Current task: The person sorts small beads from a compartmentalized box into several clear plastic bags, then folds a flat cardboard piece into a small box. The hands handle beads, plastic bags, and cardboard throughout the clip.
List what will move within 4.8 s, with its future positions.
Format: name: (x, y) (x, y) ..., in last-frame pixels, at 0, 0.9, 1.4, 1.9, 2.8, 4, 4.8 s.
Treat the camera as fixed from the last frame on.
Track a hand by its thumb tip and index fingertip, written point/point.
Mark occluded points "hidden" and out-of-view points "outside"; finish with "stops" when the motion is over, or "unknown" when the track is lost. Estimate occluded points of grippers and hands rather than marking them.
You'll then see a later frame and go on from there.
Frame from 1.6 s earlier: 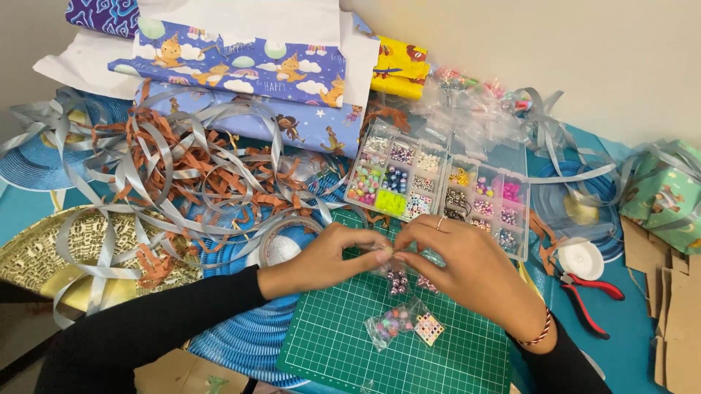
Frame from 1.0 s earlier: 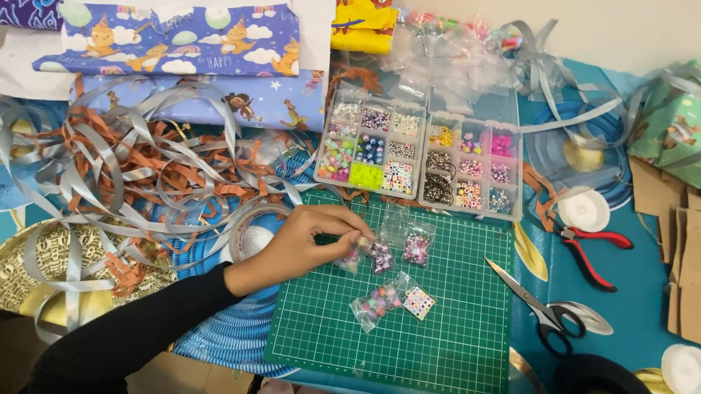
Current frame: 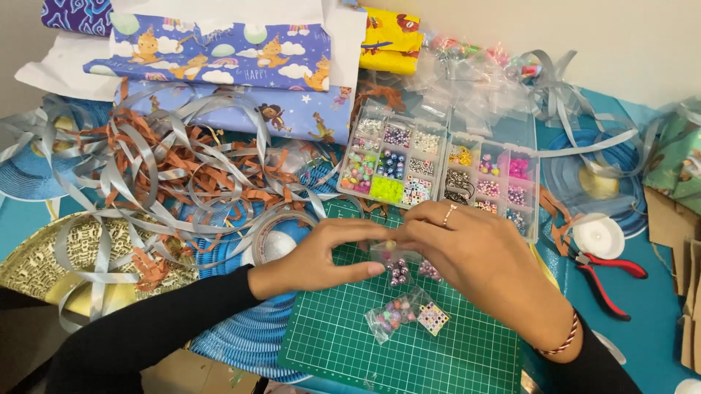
small clear bag of pastel beads: (386, 252) (374, 257) (386, 260) (386, 264) (387, 264) (432, 285) (432, 285)
left hand: (382, 265)/(399, 234) (380, 244)/(393, 240) (381, 248)/(390, 244) (382, 250)/(386, 246) (383, 250)/(386, 250) (365, 230)/(382, 213) (381, 248)/(389, 228)
right hand: (412, 246)/(397, 237) (403, 248)/(411, 242) (398, 253)/(405, 254) (400, 243)/(395, 248) (399, 251)/(398, 258) (477, 130)/(474, 122) (529, 107)/(541, 99)

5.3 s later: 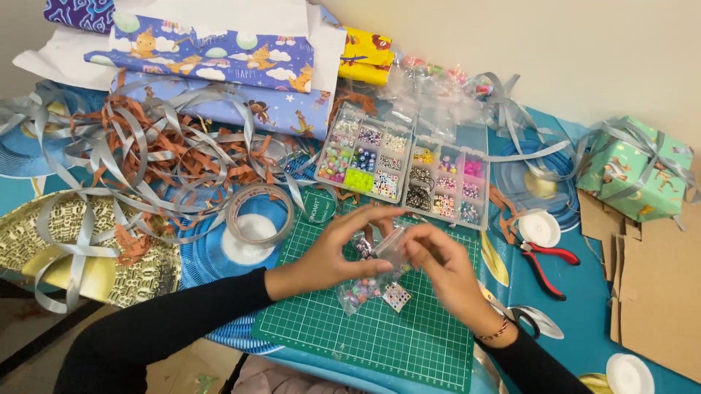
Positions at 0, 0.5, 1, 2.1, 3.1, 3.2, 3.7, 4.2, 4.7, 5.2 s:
small clear zip bag for neon green beads: (391, 250) (389, 257) (383, 266) (375, 244) (351, 206) stops
neon green bead: hidden hidden hidden hidden hidden hidden (358, 178) (354, 194) (358, 195) hidden
left hand: (391, 272)/(398, 213) (385, 276)/(390, 247) (383, 294)/(395, 257) (382, 266)/(387, 236) (368, 216)/(357, 195) (367, 216)/(356, 194) (366, 213)/(357, 191) (366, 217)/(356, 200) (367, 219)/(356, 195) (368, 218)/(359, 193)
right hand: (409, 244)/(400, 244) (405, 252)/(410, 248) (391, 265)/(380, 272) (414, 153)/(406, 149) (362, 183)/(356, 177) (363, 182)/(358, 176) (366, 179)/(355, 172) (360, 194)/(350, 191) (361, 198)/(352, 194) (362, 184)/(352, 179)

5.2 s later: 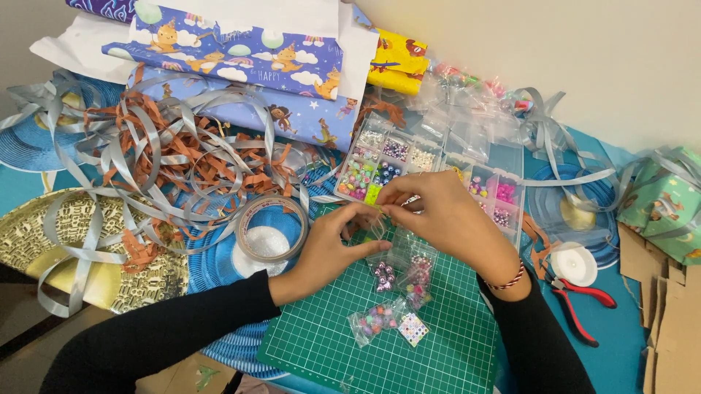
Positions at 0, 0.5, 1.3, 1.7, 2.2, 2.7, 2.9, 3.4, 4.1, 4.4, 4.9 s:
small clear zip bag for neon green beads: (371, 233) (370, 233) (368, 232) (368, 229) (383, 262) (380, 255) (379, 252) (372, 237) (373, 237) (382, 254) (374, 237)
neon green bead: hidden hidden (384, 201) (379, 216) hidden hidden hidden hidden hidden hidden hidden
left hand: (390, 247)/(381, 217) (390, 249)/(380, 220) (389, 246)/(380, 218) (387, 245)/(377, 215) (398, 284)/(397, 253) (396, 275)/(394, 243) (395, 272)/(393, 240) (391, 252)/(383, 221) (392, 255)/(385, 225) (395, 272)/(392, 241) (390, 255)/(382, 227)
right hand: (387, 210)/(375, 203) (379, 199)/(371, 192) (384, 202)/(378, 192) (384, 218)/(372, 212) (371, 208)/(365, 198) (377, 209)/(371, 203) (378, 209)/(371, 203) (387, 204)/(381, 189) (388, 203)/(380, 196) (386, 204)/(378, 207) (385, 201)/(381, 200)

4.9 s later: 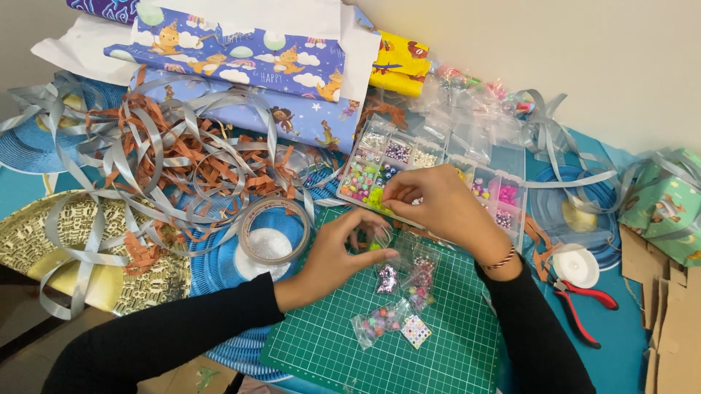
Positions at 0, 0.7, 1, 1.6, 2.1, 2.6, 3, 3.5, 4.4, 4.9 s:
small clear zip bag for neon green beads: (377, 240) (375, 238) (376, 238) (376, 238) (373, 233) (374, 233) (374, 233) (373, 230) (362, 215) (369, 227)
neon green bead: hidden hidden hidden hidden (385, 204) (377, 214) (383, 222) hidden hidden hidden
left hand: (393, 257)/(385, 230) (393, 254)/(382, 227) (393, 254)/(383, 229) (393, 255)/(383, 227) (390, 249)/(380, 224) (390, 248)/(377, 224) (391, 250)/(380, 224) (388, 245)/(379, 221) (372, 216)/(368, 207) (383, 232)/(376, 215)
right hand: (388, 204)/(384, 202) (390, 199)/(381, 195) (380, 203)/(371, 196) (381, 205)/(376, 195) (394, 206)/(386, 194) (387, 220)/(374, 210) (390, 225)/(377, 222) (398, 218)/(394, 219) (408, 240)/(411, 244) (409, 236)/(412, 240)

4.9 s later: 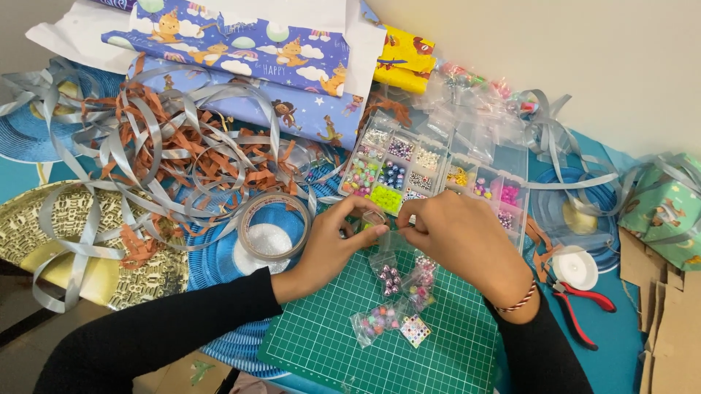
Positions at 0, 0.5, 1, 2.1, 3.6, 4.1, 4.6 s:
small clear zip bag for neon green beads: (371, 223) (373, 227) (358, 214) (367, 214) (363, 214) (363, 216) (342, 189)
left hand: (386, 229)/(379, 211) (393, 244)/(383, 216) (361, 199)/(368, 189) (384, 223)/(376, 197) (380, 220)/(371, 199) (381, 222)/(371, 197) (356, 193)/(351, 170)
right hand: (412, 233)/(415, 237) (394, 218)/(388, 217) (395, 203)/(386, 197) (382, 209)/(371, 200) (384, 191)/(385, 185) (378, 207)/(366, 200) (568, 382)/(555, 376)

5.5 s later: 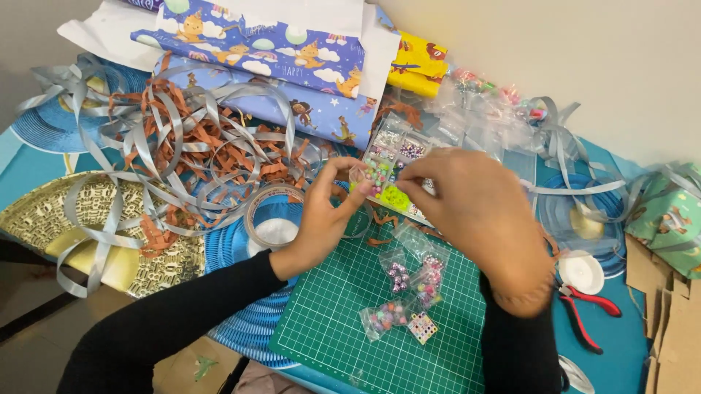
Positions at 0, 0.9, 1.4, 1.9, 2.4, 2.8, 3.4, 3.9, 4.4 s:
small clear zip bag for neon green beads: (358, 184) (365, 191) (373, 198) (374, 198) (376, 199) (379, 200) (378, 203) (378, 201) (372, 196)
left hand: (370, 183)/(366, 167) (373, 187)/(375, 176) (389, 205)/(380, 179) (390, 204)/(382, 184) (390, 205)/(385, 186) (394, 209)/(386, 187) (394, 211)/(384, 190) (395, 213)/(384, 189) (387, 202)/(379, 187)
right hand: (413, 185)/(407, 188) (383, 193)/(386, 201) (394, 184)/(391, 180) (402, 189)/(399, 192) (395, 199)/(396, 200) (395, 192)/(400, 194) (388, 191)/(383, 189) (410, 167)/(405, 167) (402, 176)/(396, 173)

